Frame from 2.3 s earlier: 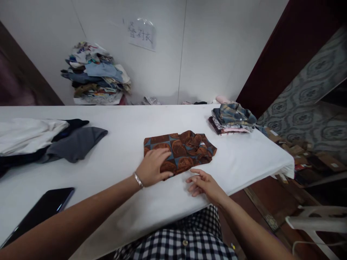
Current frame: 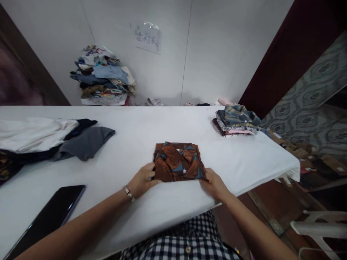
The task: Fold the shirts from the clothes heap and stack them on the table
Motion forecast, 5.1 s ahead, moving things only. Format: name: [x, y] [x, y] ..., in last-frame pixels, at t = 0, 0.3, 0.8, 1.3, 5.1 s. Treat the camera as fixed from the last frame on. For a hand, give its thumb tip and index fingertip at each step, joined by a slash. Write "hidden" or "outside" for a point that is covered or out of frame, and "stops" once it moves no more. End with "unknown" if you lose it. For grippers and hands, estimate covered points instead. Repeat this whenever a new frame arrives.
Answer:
left hand: [162, 181]/[163, 181] [154, 154]/[155, 160] [160, 155]/[154, 153] [172, 171]/[177, 168] [166, 196]/[165, 185]
right hand: [202, 182]/[195, 181] [204, 164]/[203, 155] [202, 164]/[204, 155] [192, 183]/[187, 186] [171, 177]/[166, 176]

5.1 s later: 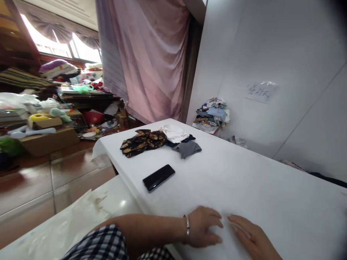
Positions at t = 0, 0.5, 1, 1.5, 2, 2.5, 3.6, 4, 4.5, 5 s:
black shirt with gold flowers: [144, 142] [142, 139] [152, 124] [243, 196] [247, 206] [239, 205] [242, 205] [238, 190] [244, 201] [259, 229]
left hand: [222, 241]/[224, 229] [146, 145]/[140, 139] [157, 111]/[155, 109] [262, 245]/[272, 232] [216, 182]/[219, 181] [205, 168]/[209, 166] [231, 222]/[248, 224] [234, 210]/[244, 201] [216, 184]/[216, 178] [265, 233]/[262, 233]
right hand: [234, 228]/[227, 221] [224, 221]/[219, 212] [224, 217]/[221, 210] [275, 214]/[262, 207] [292, 220]/[276, 211] [322, 234]/[302, 221] [236, 163]/[236, 165] [245, 159]/[246, 156] [255, 234]/[248, 230] [245, 197]/[242, 189]

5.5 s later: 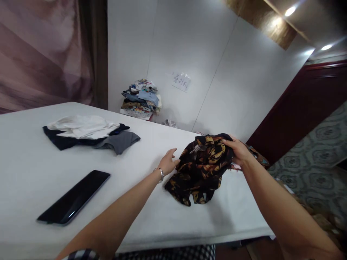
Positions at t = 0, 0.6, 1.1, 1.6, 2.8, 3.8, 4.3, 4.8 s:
black shirt with gold flowers: [202, 168] [197, 157] [175, 108] [191, 158] [178, 160] [182, 161] [185, 161] [185, 162]
right hand: [221, 141]/[220, 138] [225, 133]/[223, 129] [230, 103]/[218, 100] [221, 149]/[215, 147] [217, 172]/[219, 165] [219, 182]/[224, 174] [206, 195]/[203, 186] [232, 197]/[222, 192]

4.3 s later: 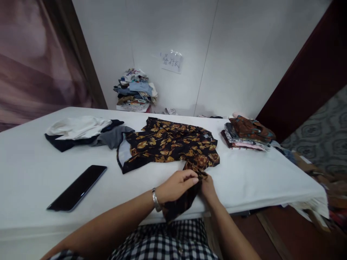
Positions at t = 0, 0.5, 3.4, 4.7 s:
black shirt with gold flowers: [172, 147] [175, 148] [171, 138] [169, 144]
left hand: [193, 175]/[195, 177] [143, 164]/[145, 166] [139, 137]/[140, 136] [126, 161]/[133, 157]
right hand: [197, 177]/[196, 168] [224, 176]/[216, 172] [212, 124]/[213, 122] unknown

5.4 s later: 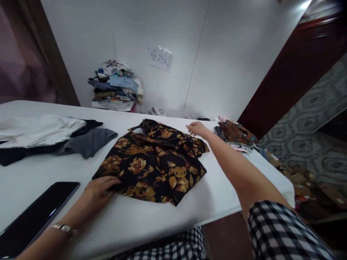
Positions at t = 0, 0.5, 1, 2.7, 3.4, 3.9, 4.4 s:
black shirt with gold flowers: [155, 160] [154, 152] [158, 157] [158, 163] [161, 157] [163, 151] [163, 156]
left hand: [112, 189]/[120, 183] [112, 184]/[119, 180] [115, 185]/[121, 182] [126, 146]/[122, 143] [132, 143]/[129, 141] [137, 182]/[139, 177] [134, 186]/[134, 177]
right hand: [185, 124]/[188, 128] [209, 139]/[209, 145] [206, 164]/[203, 159] unknown

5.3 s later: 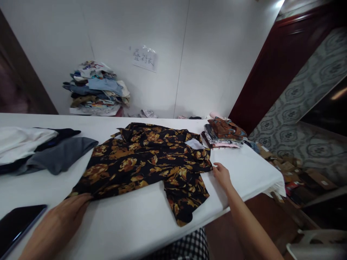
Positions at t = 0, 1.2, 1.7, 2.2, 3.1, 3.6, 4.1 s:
black shirt with gold flowers: [152, 160] [151, 161] [156, 149] [158, 151] [156, 170] [156, 166] [153, 170]
left hand: [84, 205]/[92, 198] [87, 194]/[94, 190] [100, 148]/[92, 149] [96, 166]/[95, 166] [72, 194]/[67, 191] [96, 199]/[105, 189] [111, 193]/[112, 178]
right hand: [213, 167]/[212, 165] [222, 164]/[220, 162] [197, 141]/[199, 139] [210, 158]/[209, 154] [196, 175]/[195, 167] [197, 168]/[195, 163] [189, 133]/[189, 134]

